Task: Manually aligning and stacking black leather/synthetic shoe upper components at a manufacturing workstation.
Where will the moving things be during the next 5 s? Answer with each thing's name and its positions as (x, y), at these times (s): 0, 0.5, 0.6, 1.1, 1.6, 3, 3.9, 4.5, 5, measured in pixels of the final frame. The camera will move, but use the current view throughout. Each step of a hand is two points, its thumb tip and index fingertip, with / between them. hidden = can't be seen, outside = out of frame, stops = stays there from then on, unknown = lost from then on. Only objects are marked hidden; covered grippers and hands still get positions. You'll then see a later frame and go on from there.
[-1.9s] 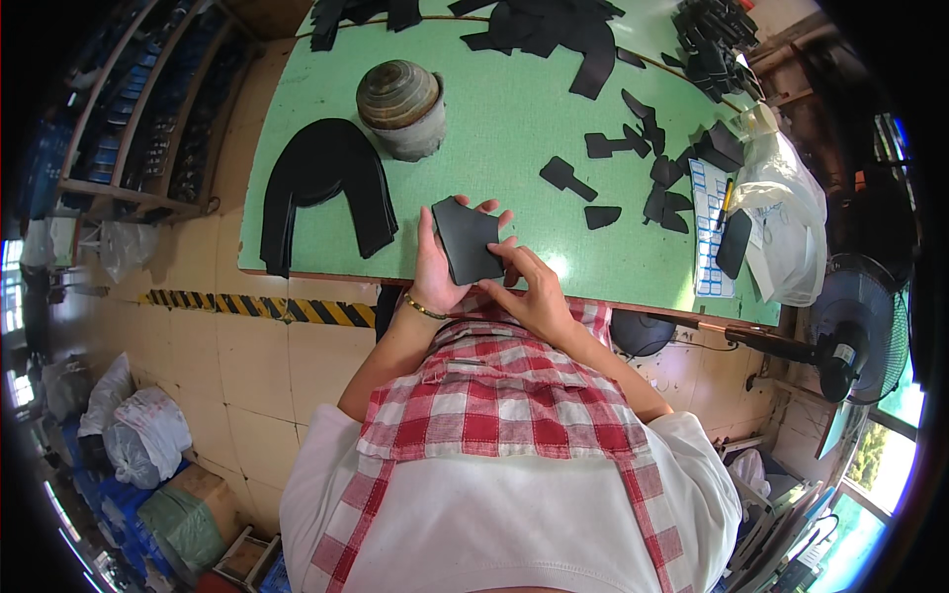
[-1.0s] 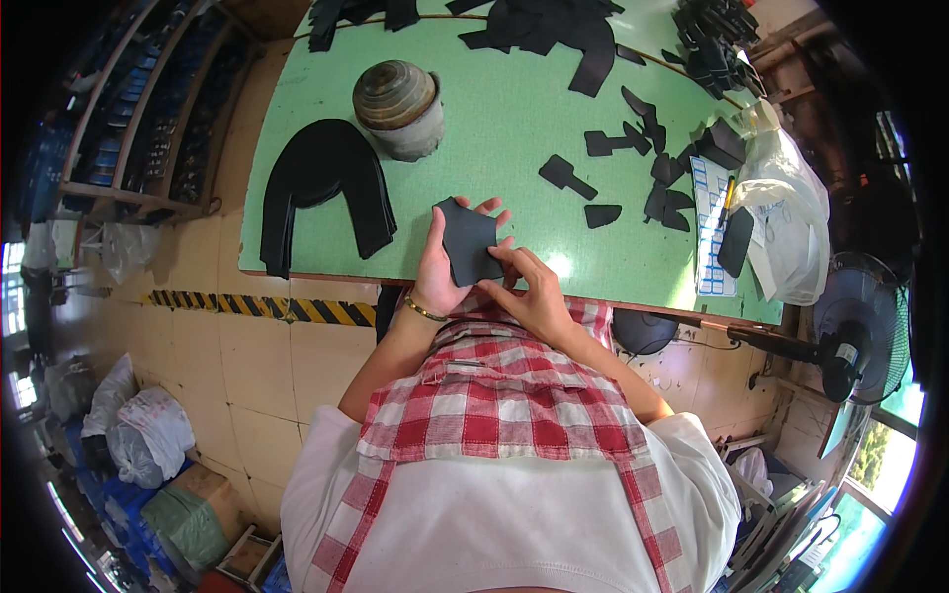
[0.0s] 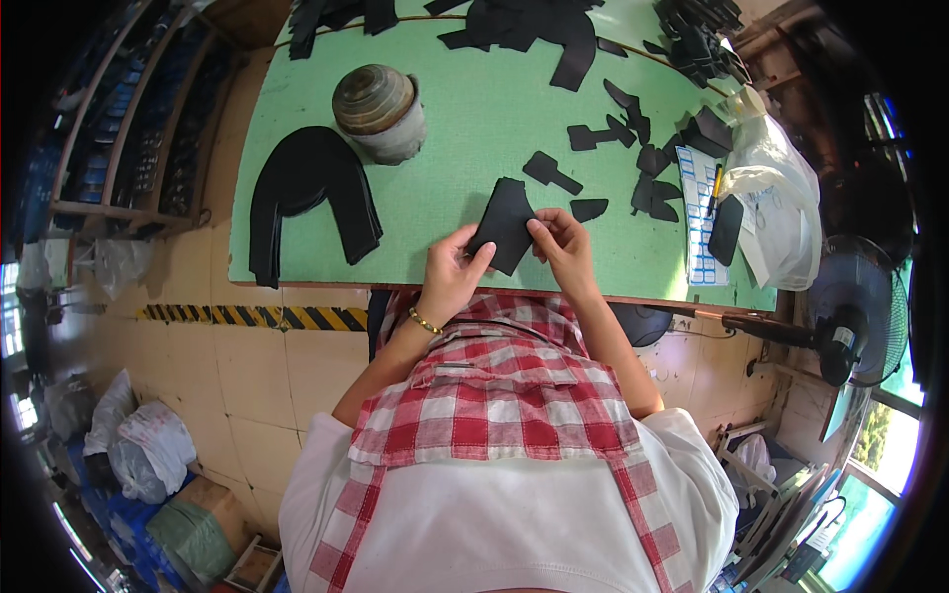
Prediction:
small black leather panel: (503, 225) (500, 232) (500, 232) (514, 243) (517, 241) (513, 242) (512, 243) (506, 252) (491, 232)
left hand: (492, 246)/(491, 228) (488, 247)/(482, 218) (490, 248)/(485, 219) (500, 257)/(497, 229) (505, 255)/(502, 240) (501, 256)/(498, 248) (500, 257)/(495, 258) (462, 227)/(514, 229) (458, 228)/(472, 204)
right hand: (531, 222)/(530, 219) (522, 228)/(524, 225) (524, 228)/(524, 224) (531, 223)/(524, 216) (534, 219)/(529, 216) (529, 222)/(523, 221) (528, 222)/(522, 220) (519, 227)/(517, 213) (515, 239)/(522, 221)

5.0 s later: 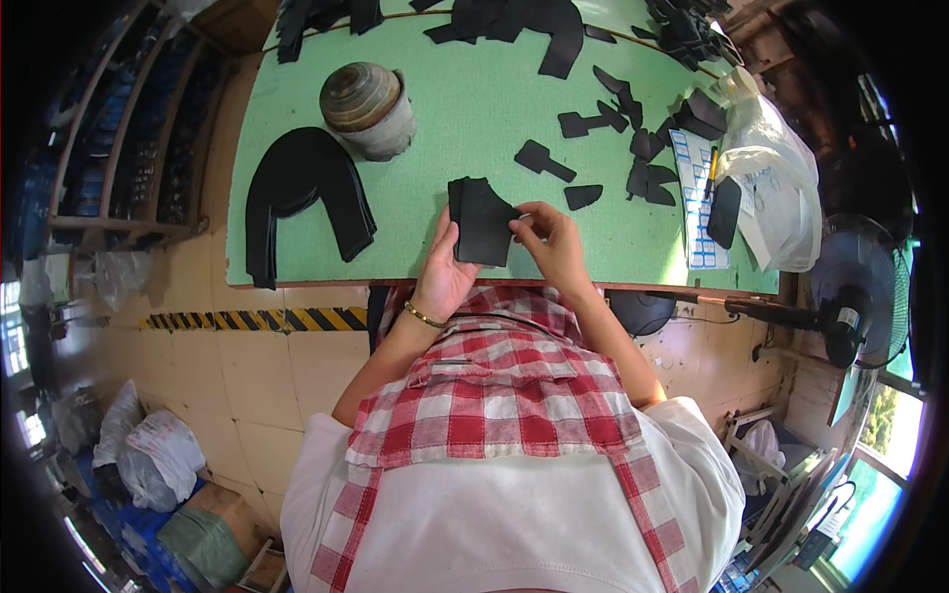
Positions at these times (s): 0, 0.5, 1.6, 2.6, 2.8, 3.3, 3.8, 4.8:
small black leather panel: (485, 224) (520, 216) (497, 223) (471, 231) (473, 230) (497, 149) (336, 42) (315, 20)
left hand: (451, 221)/(464, 197) (448, 221)/(457, 198) (462, 228)/(480, 218) (458, 224)/(442, 213) (459, 222)/(442, 212) (460, 227)/(446, 207) (456, 244)/(451, 224) (443, 239)/(443, 224)
right hand: (509, 229)/(516, 211) (544, 203)/(537, 199) (519, 221)/(513, 220) (517, 228)/(501, 239) (525, 216)/(503, 232) (527, 172)/(522, 168) (364, 40)/(365, 44) (496, 103)/(509, 107)

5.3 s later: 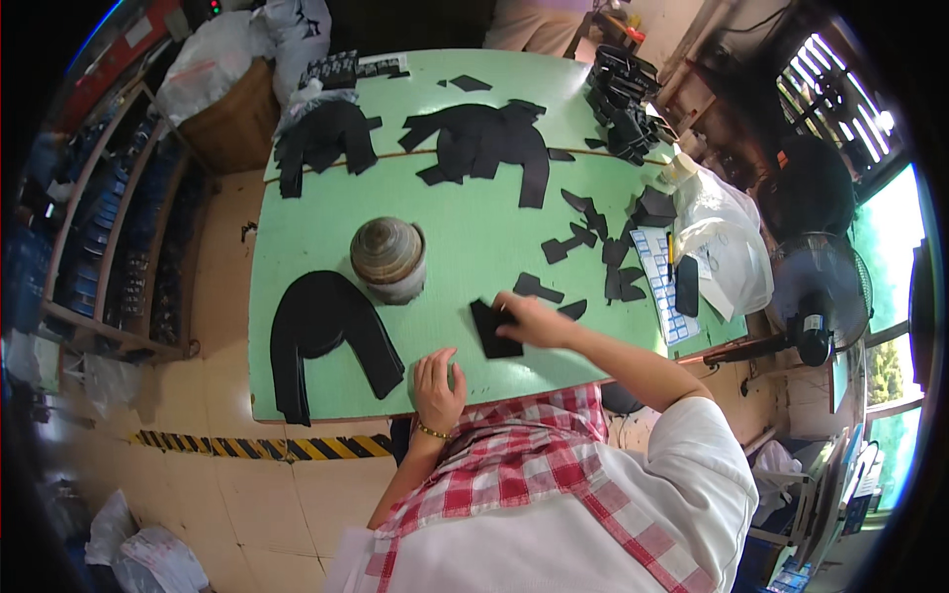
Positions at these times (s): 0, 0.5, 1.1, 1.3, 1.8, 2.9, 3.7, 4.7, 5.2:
domed metal weight: (389, 259) (389, 259) (389, 259) (389, 259) (396, 267) (486, 313) stops
U-shaped black leather upper: hidden hidden (480, 122) (480, 122) (477, 134) (420, 267) (440, 241) (448, 249) (439, 248)
U-shaped black leather upper: (507, 141) (487, 136) (467, 175) (479, 206) (524, 204) stops
loose pile of black leather uppers: (482, 139) (476, 137) (498, 179) (512, 201) (550, 201) stops
left hand: (453, 367)/(451, 351) (452, 372)/(450, 357) (455, 370)/(451, 356) (441, 353)/(432, 336) (393, 276)/(354, 249) (319, 298)/(389, 249) (372, 259)/(421, 244) (366, 270)/(407, 253) (347, 272)/(388, 250)
right hand: (500, 333)/(499, 307) (503, 200)/(508, 169) (501, 224)/(484, 197) (518, 214)/(504, 189) (494, 163)/(519, 148) (499, 242)/(506, 240) (505, 211)/(484, 216) (516, 218)/(487, 238) (509, 248)/(493, 228)

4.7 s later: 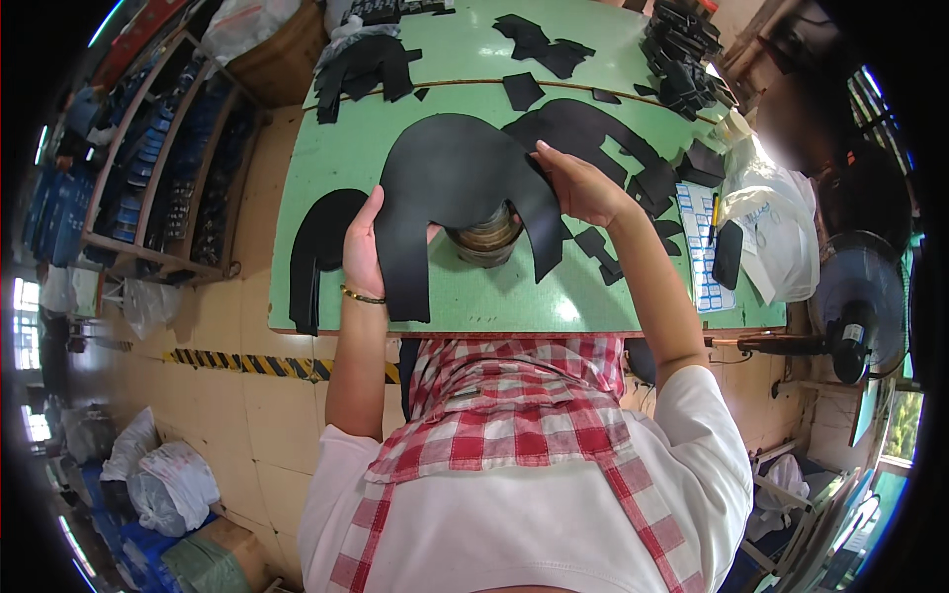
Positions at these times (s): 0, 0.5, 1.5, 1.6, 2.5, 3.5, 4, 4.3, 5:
U-shaped black leather upper: (454, 170) (443, 168) (456, 180) (459, 181) (491, 228) (349, 223) (349, 230) (326, 233) (326, 233)
U-shaped black leather upper: (552, 130) (552, 130) (552, 130) (552, 130) (552, 130) (535, 141) (519, 141) (400, 97) (430, 159)
left hand: (374, 188)/(419, 175) (357, 190)/(400, 171) (401, 188)/(397, 216) (404, 189)/(401, 217) (441, 230)/(441, 258) (329, 203)/(313, 192) (361, 199)/(350, 185) (344, 189)/(376, 165) (397, 183)/(395, 172)
right hand: (536, 148)/(509, 168) (523, 176)/(513, 158) (510, 157)/(533, 189) (512, 160)/(534, 192) (534, 213)/(532, 240) (509, 179)/(523, 164) (528, 128)/(535, 129) (496, 86)/(480, 94) (504, 133)/(505, 147)

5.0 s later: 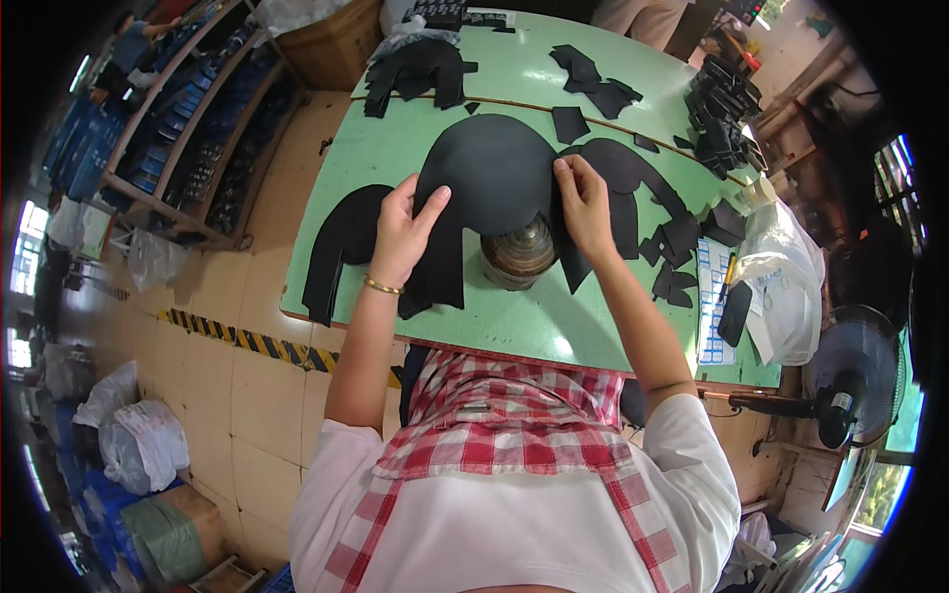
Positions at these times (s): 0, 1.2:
U-shaped black leather upper: (486, 175) (527, 244)
left hand: (449, 190)/(446, 179) (476, 237)/(468, 266)
right hand: (557, 163)/(554, 177) (565, 245)/(565, 271)

